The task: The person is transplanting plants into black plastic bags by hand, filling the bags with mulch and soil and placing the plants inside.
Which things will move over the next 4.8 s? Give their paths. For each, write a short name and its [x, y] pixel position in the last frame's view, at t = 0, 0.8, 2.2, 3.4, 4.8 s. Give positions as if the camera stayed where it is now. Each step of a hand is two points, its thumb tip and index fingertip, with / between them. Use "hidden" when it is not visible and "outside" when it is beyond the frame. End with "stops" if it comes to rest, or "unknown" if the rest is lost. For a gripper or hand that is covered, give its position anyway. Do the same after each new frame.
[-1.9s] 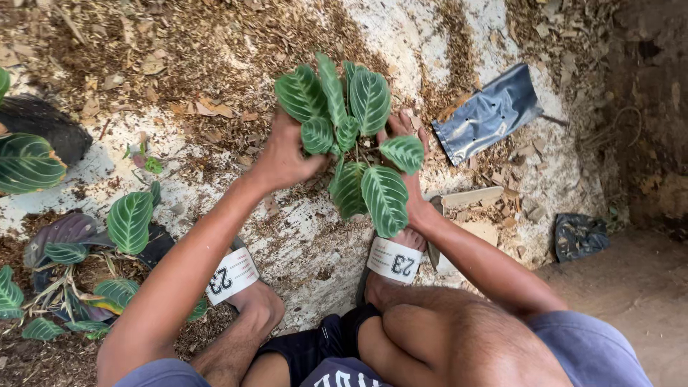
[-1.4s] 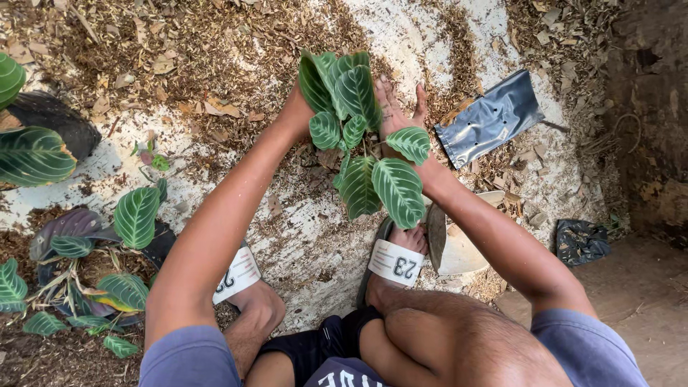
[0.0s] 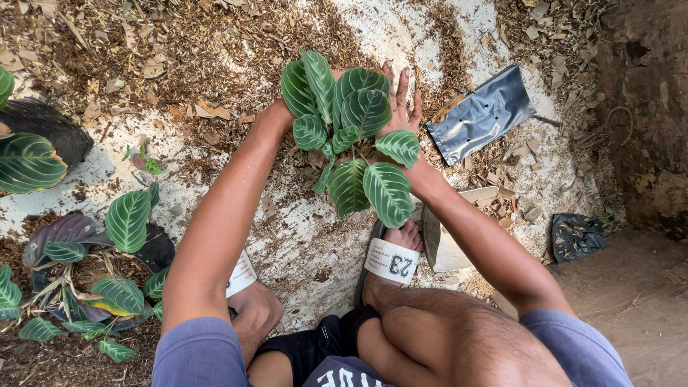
left hand: [335, 82]/[342, 82] [333, 79]/[343, 67] [362, 86]/[373, 87] [344, 123]/[348, 71] [353, 80]/[350, 83]
right hand: [359, 142]/[366, 86] [362, 165]/[354, 125] [358, 210]/[358, 172] [375, 148]/[383, 119] [377, 133]/[390, 136]

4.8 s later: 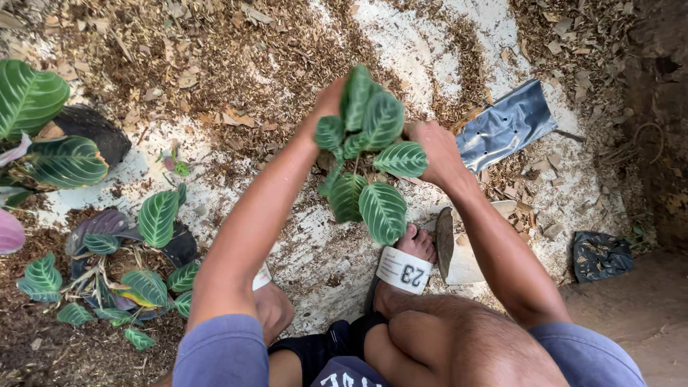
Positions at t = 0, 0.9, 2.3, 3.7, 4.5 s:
striped-leaf plant in black plastic bag: [359, 156] [350, 156] [118, 153] outside outside
striped-leaf plant with a yellow leaf in round black pot: [120, 271] [120, 271] [120, 271] [120, 271] [169, 236]
left hand: [367, 92]/[364, 94] [324, 134]/[328, 123] [184, 176]/[165, 183] [94, 349]/[71, 354] [181, 300]/[156, 283]
right hand: [389, 143]/[402, 146] [383, 160]/[393, 129] [166, 115]/[160, 91] [251, 234]/[241, 220] [156, 228]/[106, 231]

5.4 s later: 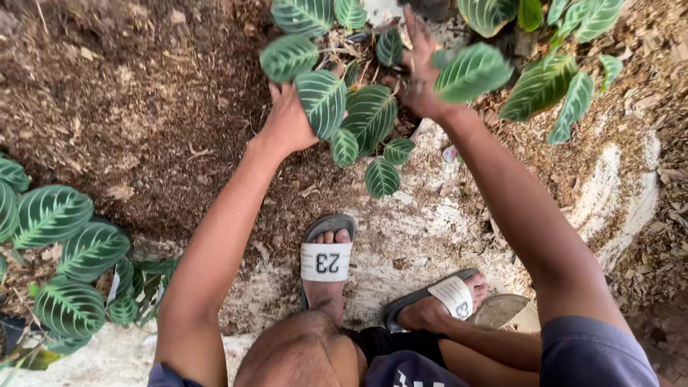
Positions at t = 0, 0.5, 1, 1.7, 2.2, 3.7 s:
striped-leaf plant with a yellow leaf in round black pot: [355, 86] [349, 100] [348, 104] [340, 102] [337, 97] [320, 100]
left hand: [341, 129]/[337, 65] [333, 127]/[324, 65] [329, 136]/[318, 75] [313, 140]/[312, 70] [311, 136]/[307, 67] [301, 125]/[303, 75]
right hand: [383, 67]/[391, 38] [386, 70]/[383, 43] [387, 103]/[379, 57] [369, 65]/[368, 58] [369, 73]/[371, 67] [344, 91]/[345, 83]

